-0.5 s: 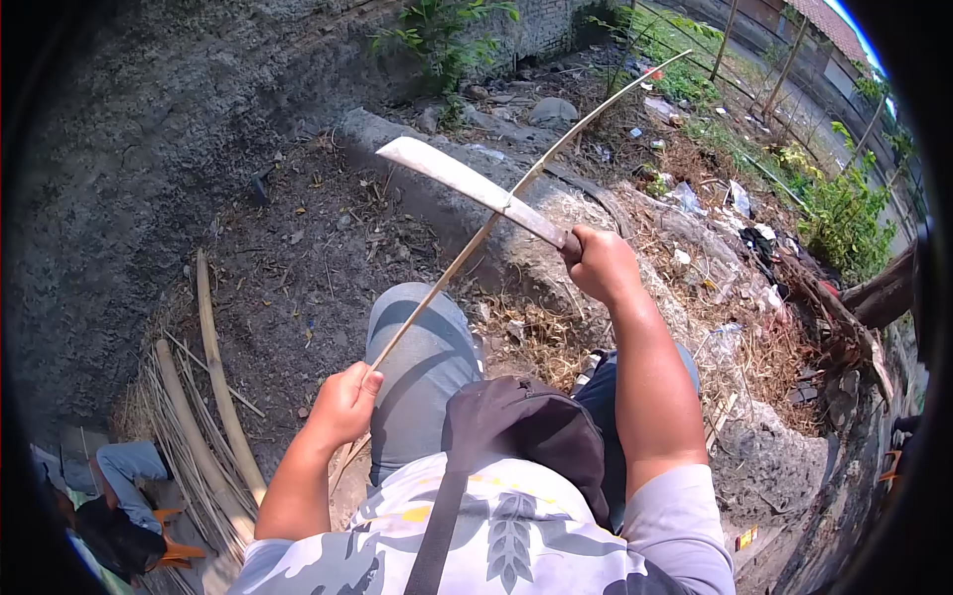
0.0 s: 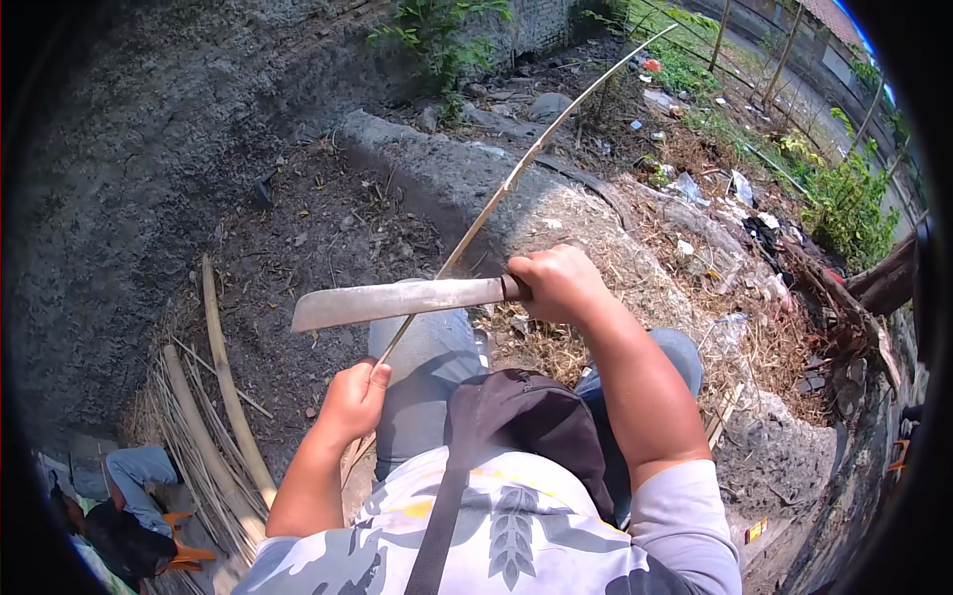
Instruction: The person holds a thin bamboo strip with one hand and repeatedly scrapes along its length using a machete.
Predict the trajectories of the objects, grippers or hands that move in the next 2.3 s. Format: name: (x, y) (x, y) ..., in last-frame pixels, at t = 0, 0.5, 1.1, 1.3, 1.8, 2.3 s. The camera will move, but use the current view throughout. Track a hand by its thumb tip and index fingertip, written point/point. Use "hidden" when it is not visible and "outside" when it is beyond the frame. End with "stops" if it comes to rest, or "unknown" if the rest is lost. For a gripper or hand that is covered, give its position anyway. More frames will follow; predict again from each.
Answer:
machete with dark handle: (417, 296) (476, 199) (470, 208) (481, 199) (429, 287) (482, 204)
left hand: (388, 367)/(374, 386) (370, 400)/(357, 418) (365, 398)/(353, 413) (357, 394)/(346, 410) (369, 389)/(357, 407) (356, 408)/(346, 421)
right hand: (528, 292)/(527, 281) (555, 258)/(566, 250) (568, 251)/(573, 243) (571, 252)/(572, 242) (537, 286)/(538, 278) (550, 273)/(559, 266)

